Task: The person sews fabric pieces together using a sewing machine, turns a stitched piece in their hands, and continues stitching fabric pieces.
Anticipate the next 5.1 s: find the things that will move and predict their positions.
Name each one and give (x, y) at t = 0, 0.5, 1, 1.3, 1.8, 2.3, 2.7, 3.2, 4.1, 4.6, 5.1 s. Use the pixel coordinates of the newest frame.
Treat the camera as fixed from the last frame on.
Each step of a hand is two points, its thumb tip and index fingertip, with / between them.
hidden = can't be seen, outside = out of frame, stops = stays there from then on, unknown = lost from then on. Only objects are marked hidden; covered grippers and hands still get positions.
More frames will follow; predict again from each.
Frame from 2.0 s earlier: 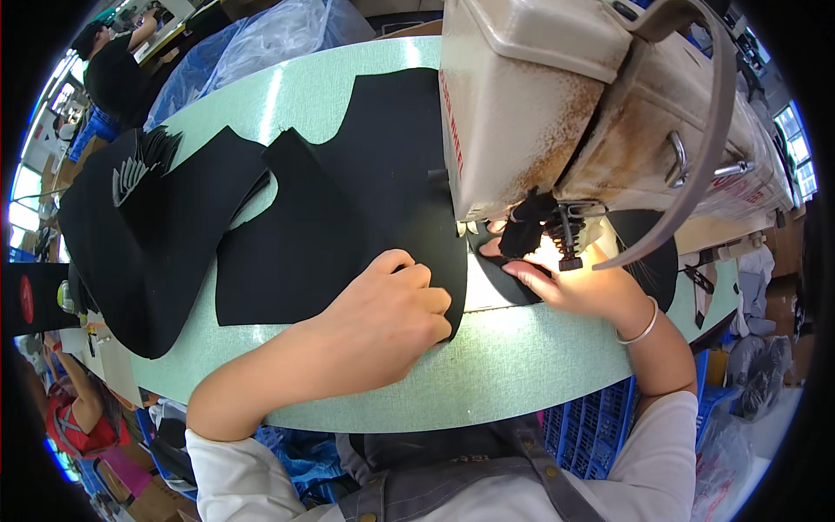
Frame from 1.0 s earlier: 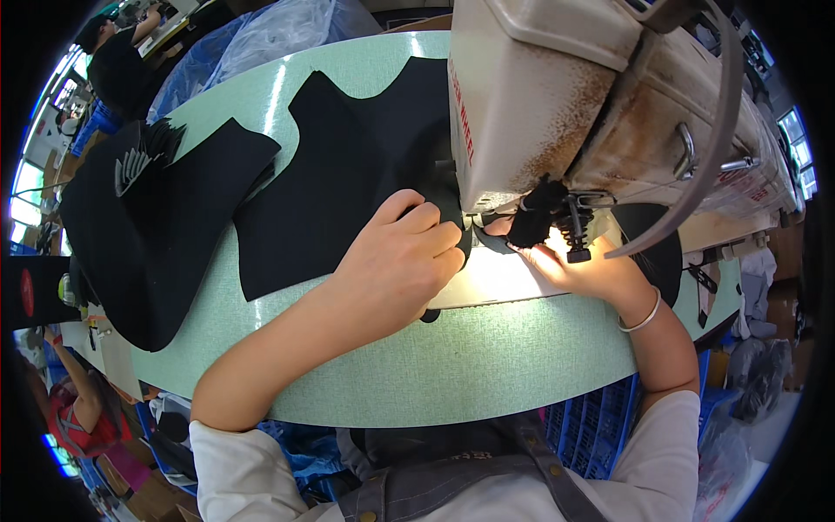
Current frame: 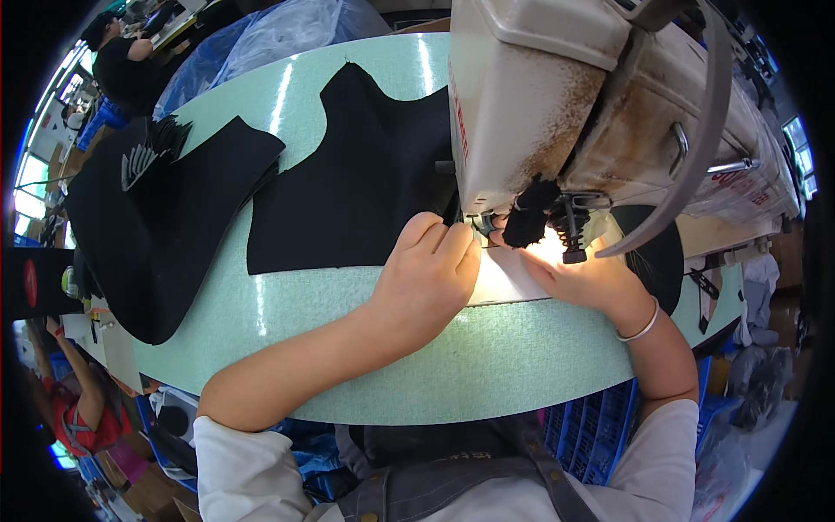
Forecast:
black shoe upper with stitched sole: (365, 176) (367, 163) (367, 188) (366, 186) (372, 193) (372, 199) (376, 183) (379, 197) (386, 203) (410, 212) (427, 195)
left hand: (456, 267)/(461, 258) (443, 248)/(454, 236) (441, 278)/(446, 278) (447, 268)/(452, 260) (440, 295)/(439, 297) (454, 284)/(461, 270) (437, 266)/(450, 237) (450, 286)/(463, 263) (272, 307)/(313, 275) (369, 296)/(380, 285) (430, 297)/(430, 284)
right hand: (529, 256)/(518, 245) (537, 242)/(535, 231) (541, 253)/(531, 241) (518, 260)/(498, 236) (530, 271)/(524, 251) (518, 280)/(498, 259) (542, 259)/(531, 237) (518, 270)/(494, 248) (592, 200)/(581, 190) (567, 227)/(562, 228) (546, 240)/(519, 231)

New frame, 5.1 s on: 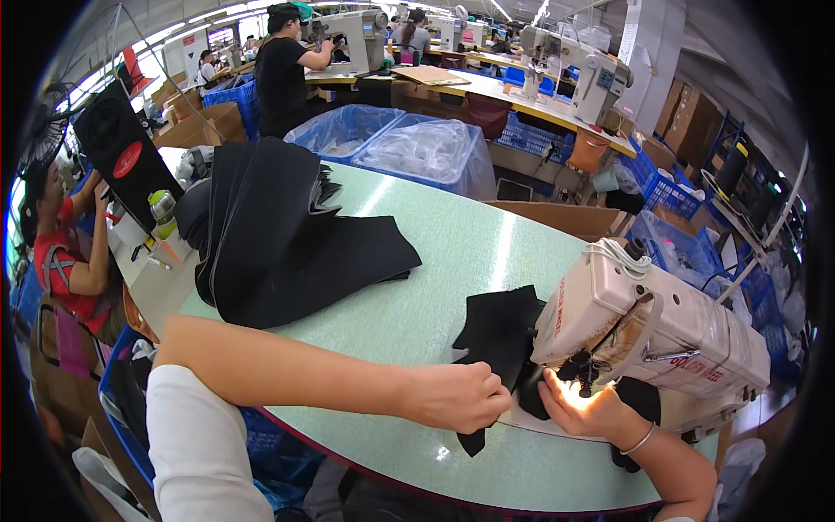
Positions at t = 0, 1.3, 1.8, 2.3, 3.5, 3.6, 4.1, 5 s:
black shoe upper with stitched sole: (498, 342) (508, 332) (492, 337) (492, 332) (498, 325) (498, 324) (495, 319) (497, 332)
left hand: (473, 408)/(478, 399) (504, 398)/(506, 393) (488, 401)/(495, 397) (490, 404)/(496, 400) (487, 407)/(496, 401) (493, 405)/(496, 398) (484, 397)/(497, 391) (485, 404)/(493, 396)
right hand: (561, 397)/(546, 386) (558, 404)/(545, 384) (534, 401)/(535, 389) (532, 410)/(528, 392) (522, 410)/(526, 392) (521, 412)/(527, 392) (556, 427)/(555, 417) (530, 418)/(526, 399)

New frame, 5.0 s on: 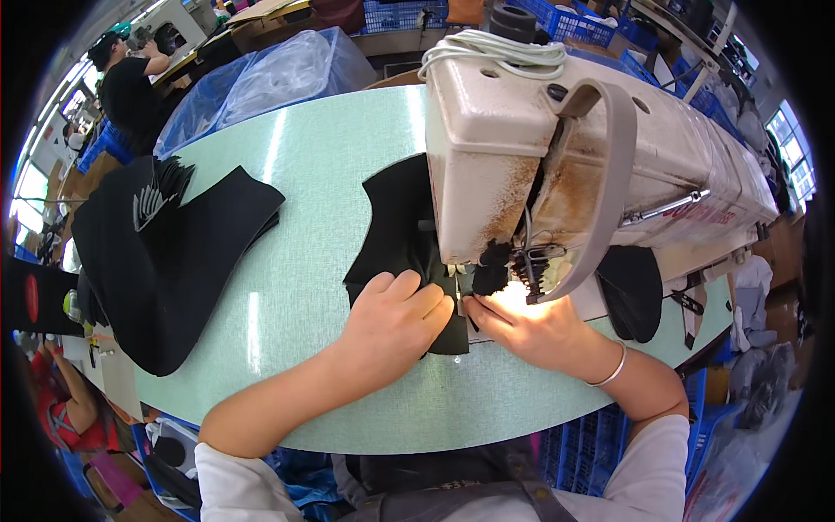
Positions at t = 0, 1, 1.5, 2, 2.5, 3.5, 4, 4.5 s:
black shoe upper with stitched sole: (402, 232) (407, 230) (408, 226) (408, 213) (471, 203) (403, 224) (399, 213) (406, 204)
left hand: (428, 325)/(432, 313) (417, 336)/(447, 311) (425, 318)/(449, 305) (441, 303)/(450, 294) (470, 298)/(460, 295) (428, 305)/(439, 302) (424, 293)/(436, 291) (427, 284)/(436, 279)
right hand: (493, 318)/(476, 298) (490, 316)/(473, 292) (487, 322)/(472, 297) (515, 304)/(489, 279) (588, 235)/(589, 211) (504, 302)/(488, 289) (493, 312)/(477, 295) (480, 313)/(460, 292)

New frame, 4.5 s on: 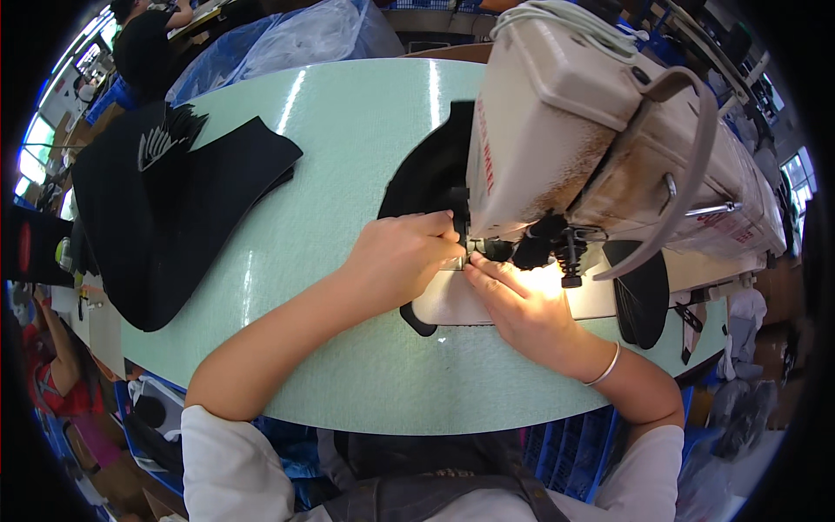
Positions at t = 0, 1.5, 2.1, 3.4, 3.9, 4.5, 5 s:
black shoe upper with stitched sole: (431, 176) (424, 185) (429, 188) (449, 194) (444, 179) (440, 163) (443, 166)
left hand: (442, 260)/(452, 257) (414, 291)/(420, 288) (428, 300)/(436, 290) (446, 306)/(457, 292) (444, 294)/(459, 266) (447, 284)/(458, 234) (259, 209)/(223, 143)
right hand: (492, 297)/(474, 273) (513, 278)/(506, 264) (512, 289)/(493, 271) (506, 304)/(494, 281) (516, 291)/(491, 261) (503, 275)/(487, 250) (614, 247)/(626, 239)

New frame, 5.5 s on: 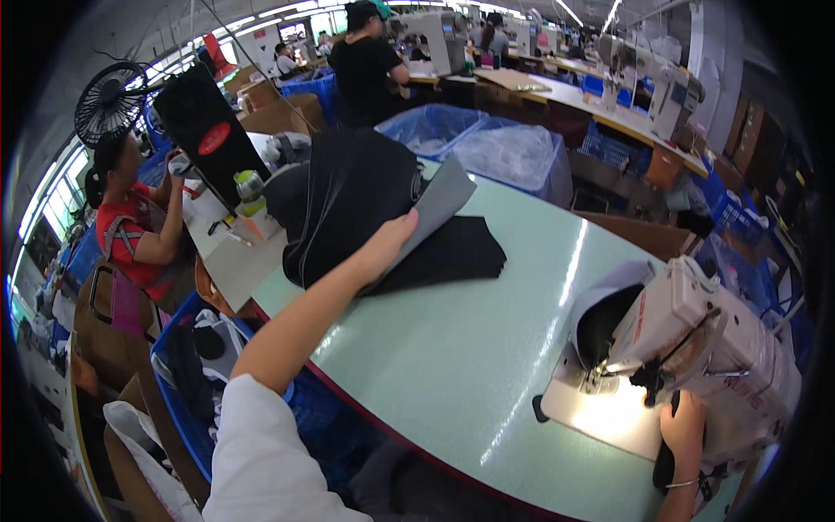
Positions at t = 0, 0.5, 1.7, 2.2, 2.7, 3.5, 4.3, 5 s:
large black fabric panel: (424, 215) (430, 341) (456, 417) (474, 442) (480, 438) (490, 433) (493, 432) (500, 426)
black oval fabric sole: (668, 450) (655, 423) (656, 414) (656, 423) (655, 431) (661, 433) (647, 461) (618, 470)
left hand: (415, 207)/(429, 221) (471, 408)/(520, 395) (537, 440)/(564, 396) (539, 437)/(572, 398) (540, 435)/(572, 395) (556, 420)/(583, 380) (545, 437)/(575, 386) (542, 448)/(573, 389)
right hand: (672, 399)/(681, 390) (705, 432)/(702, 402) (602, 425)/(599, 397) (592, 421)/(594, 395) (587, 429)/(591, 397) (598, 418)/(599, 401) (599, 414)/(607, 417) (594, 412)/(595, 380)

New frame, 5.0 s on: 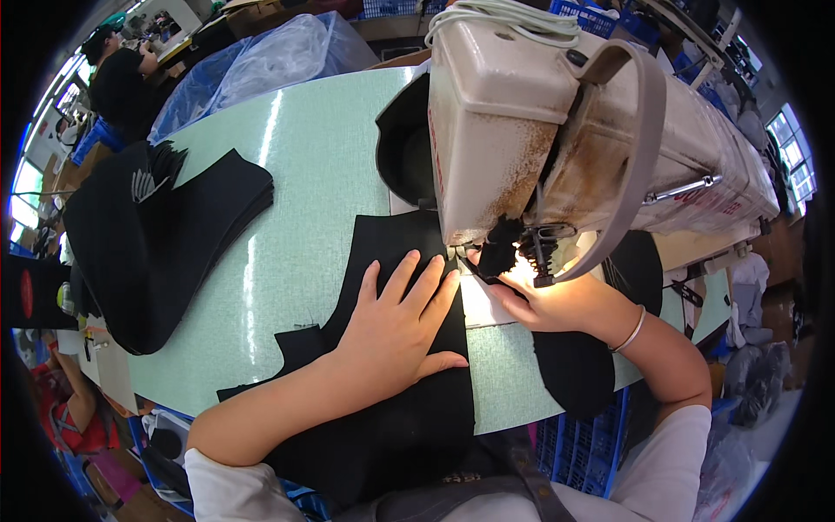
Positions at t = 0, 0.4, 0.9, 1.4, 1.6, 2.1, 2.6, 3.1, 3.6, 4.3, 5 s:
black shoe upper with stitched sole: (406, 141) (406, 141) (406, 141) (406, 141) (406, 141) (406, 141) (410, 100) (412, 76) (366, 62) (341, 55) (217, 360)
large black fabric panel: (385, 372) (382, 356) (375, 330) (369, 308) (365, 303) (360, 281) (366, 287) stops
black oval fabric sole: (568, 352) (510, 370) (506, 353) (498, 342) (491, 343) (498, 330) (490, 305) stops
black thread snips: (688, 292) (688, 292) (688, 292) (688, 292) (688, 292) (688, 292) (688, 292) (696, 275) (487, 123) (604, 209) (675, 286)
left hand: (457, 361)/(450, 278) (454, 354)/(448, 287) (451, 344)/(453, 274) (446, 330)/(451, 273) (439, 335)/(449, 279) (434, 320)/(451, 275) (386, 263)/(411, 243) (411, 128)/(413, 123) (425, 111)/(407, 112) (395, 97)/(389, 102) (311, 350)/(318, 303)
right hand: (496, 289)/(470, 255) (499, 306)/(476, 270) (495, 296)/(478, 263) (476, 291)/(479, 273) (475, 302)/(475, 252) (482, 284)/(480, 266) (652, 311)/(655, 291) (702, 291)/(701, 279) (493, 117)/(507, 137) (616, 250)/(619, 239) (676, 294)/(681, 276)

